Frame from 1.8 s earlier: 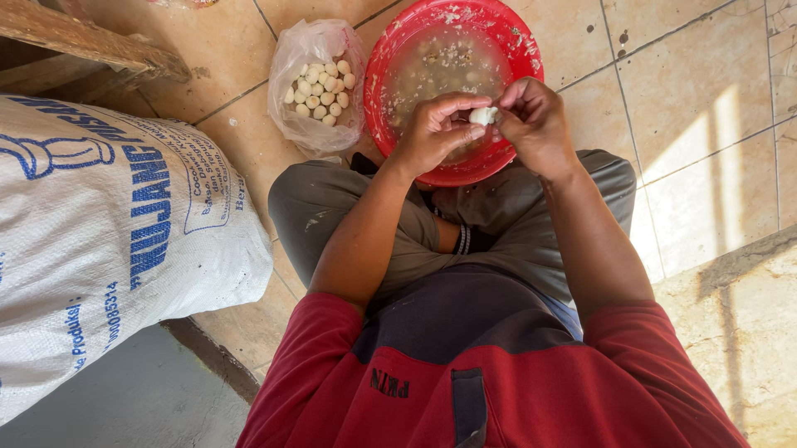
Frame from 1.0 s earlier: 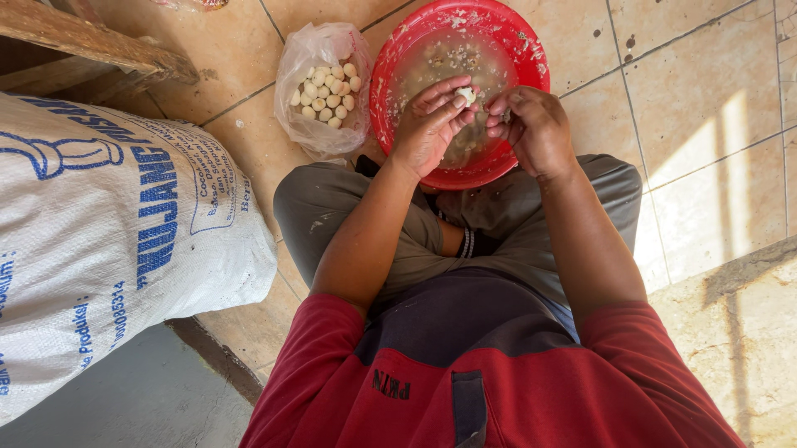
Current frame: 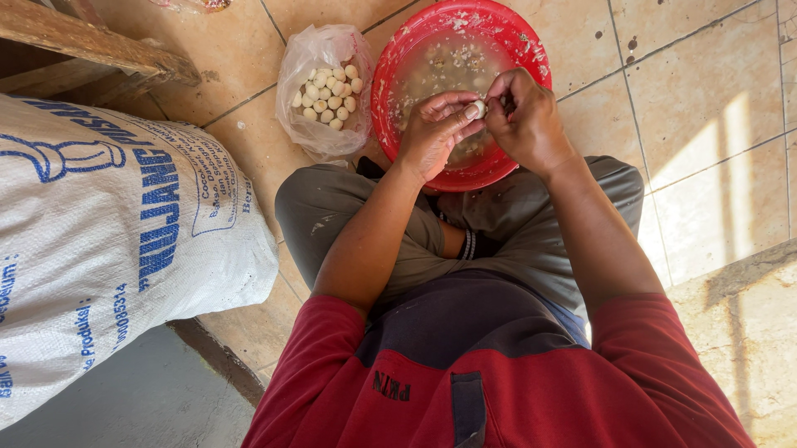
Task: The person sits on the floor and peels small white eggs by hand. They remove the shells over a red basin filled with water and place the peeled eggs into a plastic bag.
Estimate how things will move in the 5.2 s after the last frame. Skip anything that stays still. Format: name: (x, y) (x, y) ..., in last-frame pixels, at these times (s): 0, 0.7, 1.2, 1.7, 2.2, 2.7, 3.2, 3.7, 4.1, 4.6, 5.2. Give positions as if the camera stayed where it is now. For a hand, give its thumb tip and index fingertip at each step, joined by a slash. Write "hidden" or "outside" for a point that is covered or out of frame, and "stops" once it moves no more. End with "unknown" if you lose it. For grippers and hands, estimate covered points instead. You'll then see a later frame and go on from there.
small white quail egg: (476, 109) (479, 113) (475, 111) (478, 116) (480, 113) (482, 117) (375, 84) hidden hidden hidden hidden
left hand: (470, 111)/(475, 98) (474, 115)/(478, 103) (479, 115)/(487, 94) (481, 124)/(486, 103) (483, 125)/(486, 99) (485, 129)/(489, 106) (374, 80)/(376, 63) (303, 77)/(292, 81) (421, 135)/(434, 94) (432, 106)/(428, 89) (445, 126)/(440, 120)
right hand: (492, 100)/(498, 95) (492, 111)/(497, 100) (508, 113)/(504, 101) (517, 115)/(500, 112) (505, 113)/(496, 110) (497, 113)/(499, 108) (536, 84)/(534, 57) (453, 118)/(449, 101) (484, 115)/(486, 96) (442, 149)/(441, 137) (448, 144)/(448, 129)

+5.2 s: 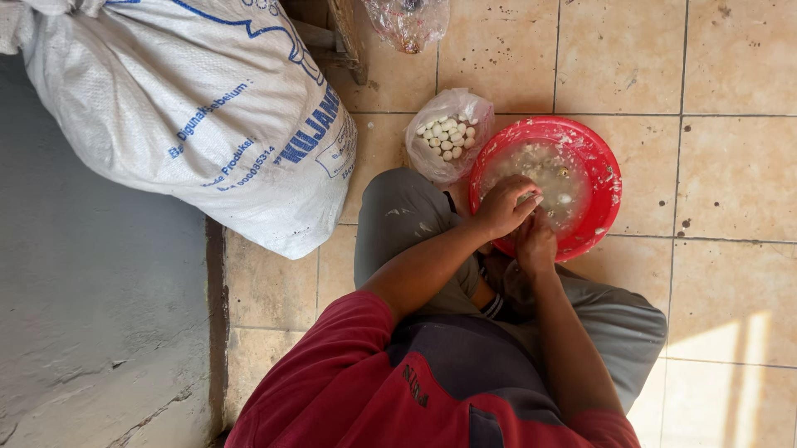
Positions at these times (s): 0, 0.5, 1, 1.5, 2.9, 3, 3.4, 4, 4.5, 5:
small quail egg: hidden hidden (515, 237) (498, 241) (509, 235) (542, 226) (576, 211) (581, 206) (571, 205) (577, 207)
left hand: (540, 198)/(537, 193) (553, 184)/(550, 177) (550, 179)/(550, 177) (551, 179)/(550, 177) (551, 188)/(548, 186) (551, 193)/(549, 191) (572, 213)/(574, 204) stops
right hand: (524, 221)/(529, 211) (501, 240)/(500, 234) (520, 237)/(519, 232) (493, 246)/(495, 232) (512, 233)/(510, 228) (542, 222)/(538, 216) (585, 214)/(584, 210) (583, 213)/(587, 205) (584, 213)/(588, 208) (589, 215)/(598, 208)

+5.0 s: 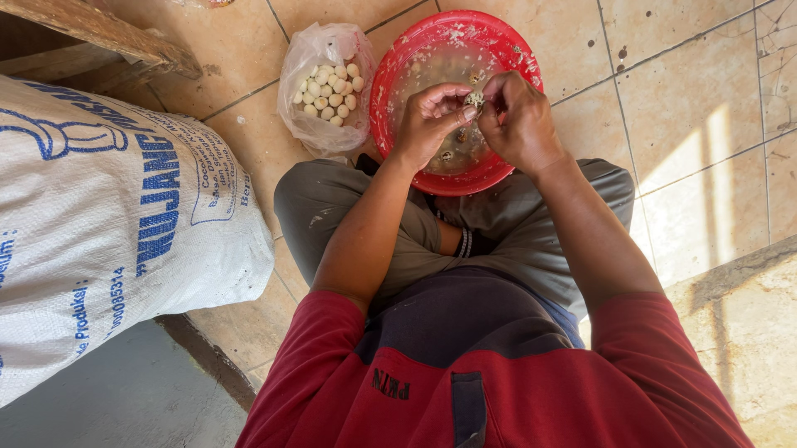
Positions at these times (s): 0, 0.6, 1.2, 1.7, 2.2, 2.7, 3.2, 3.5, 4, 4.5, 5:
small quail egg: (474, 100) (471, 104) (478, 114) (483, 120) (479, 120) (480, 125) (485, 121) (478, 110) (483, 113) stops
left hand: (470, 114)/(472, 92) (461, 103)/(474, 88) (471, 116)/(475, 101) (474, 122)/(485, 104) (472, 114)/(484, 106) (475, 118)/(480, 113) (477, 117)/(489, 107) (467, 110)/(480, 99) (474, 123)/(474, 108) (479, 127)/(478, 113) (477, 128)/(474, 114)
right hand: (488, 104)/(493, 93) (496, 104)/(495, 104) (491, 113)/(494, 107) (502, 110)/(502, 100) (523, 100)/(513, 96) (489, 117)/(492, 110) (503, 107)/(501, 100) (515, 101)/(509, 95) (494, 112)/(498, 109) stops

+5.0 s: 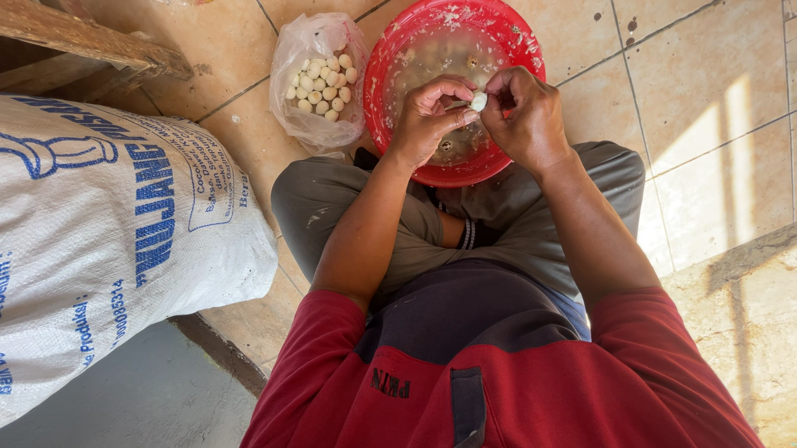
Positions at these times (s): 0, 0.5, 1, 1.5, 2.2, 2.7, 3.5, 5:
left hand: (473, 116)/(468, 101) (460, 94)/(477, 79) (462, 98)/(475, 80) (462, 100)/(467, 79) (469, 106)/(470, 84) (471, 103)/(479, 79) (482, 118)/(486, 84) (479, 117)/(486, 90)
right hand: (490, 95)/(497, 89) (494, 110)/(497, 98) (514, 101)/(505, 91) (484, 103)/(484, 96) (484, 95)/(488, 88) (510, 91)/(506, 83) (492, 105)/(493, 100) (506, 106)/(503, 105)

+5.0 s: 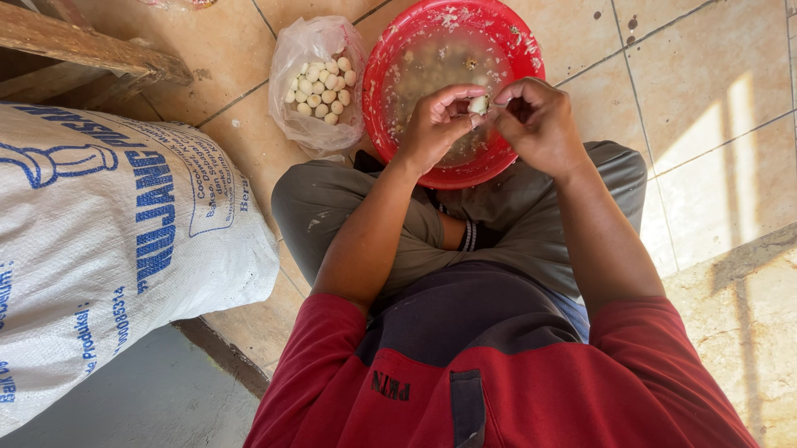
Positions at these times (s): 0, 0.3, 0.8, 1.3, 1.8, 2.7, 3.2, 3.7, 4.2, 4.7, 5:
small quail egg: (478, 106) (478, 108) (483, 107) (415, 88) hidden hidden hidden hidden hidden hidden hidden
left hand: (479, 119)/(485, 91) (483, 122)/(488, 98) (483, 120)/(491, 94) (408, 75)/(418, 73) (293, 64)/(297, 65) (452, 111)/(441, 84) (434, 131)/(426, 121) (417, 136)/(414, 123) (417, 107)/(414, 94) (429, 108)/(425, 94) (420, 125)/(422, 115)
right hand: (505, 108)/(502, 106) (493, 107)/(498, 99) (503, 102)/(509, 91) (512, 95)/(505, 90) (468, 63)/(464, 43) (461, 144)/(458, 122) (435, 157)/(436, 145) (421, 158)/(419, 144) (403, 179)/(400, 169) (401, 179)/(400, 172) (422, 181)/(414, 170)

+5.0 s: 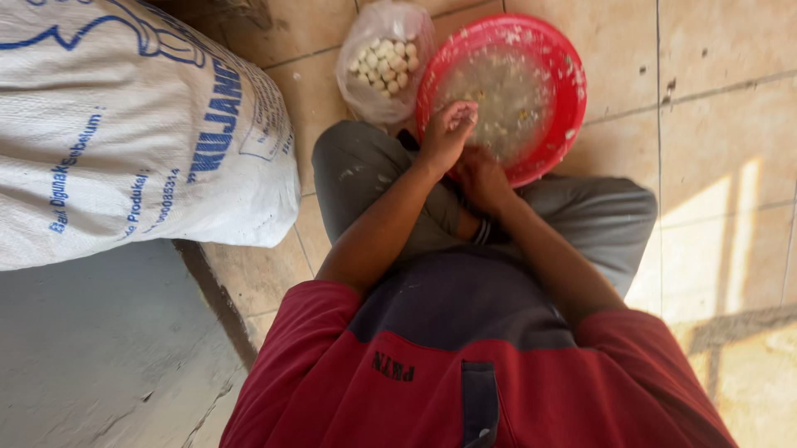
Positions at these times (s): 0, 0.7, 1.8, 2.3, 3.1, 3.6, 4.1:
speckled quail egg: hidden hidden (468, 143) (466, 143) (480, 132) (517, 106) (512, 106)
left hand: (477, 111)/(481, 103) (448, 90)/(464, 82) (678, 369)/(717, 338) (697, 367)/(752, 350) (614, 144)/(625, 108) (513, 116)/(519, 93) (504, 116)/(513, 96)
right hand: (461, 169)/(456, 156) (453, 162)/(451, 151) (465, 144)/(468, 134) (466, 149)/(467, 135) (479, 139)/(476, 122) (527, 112)/(525, 108) (524, 111)/(529, 104)

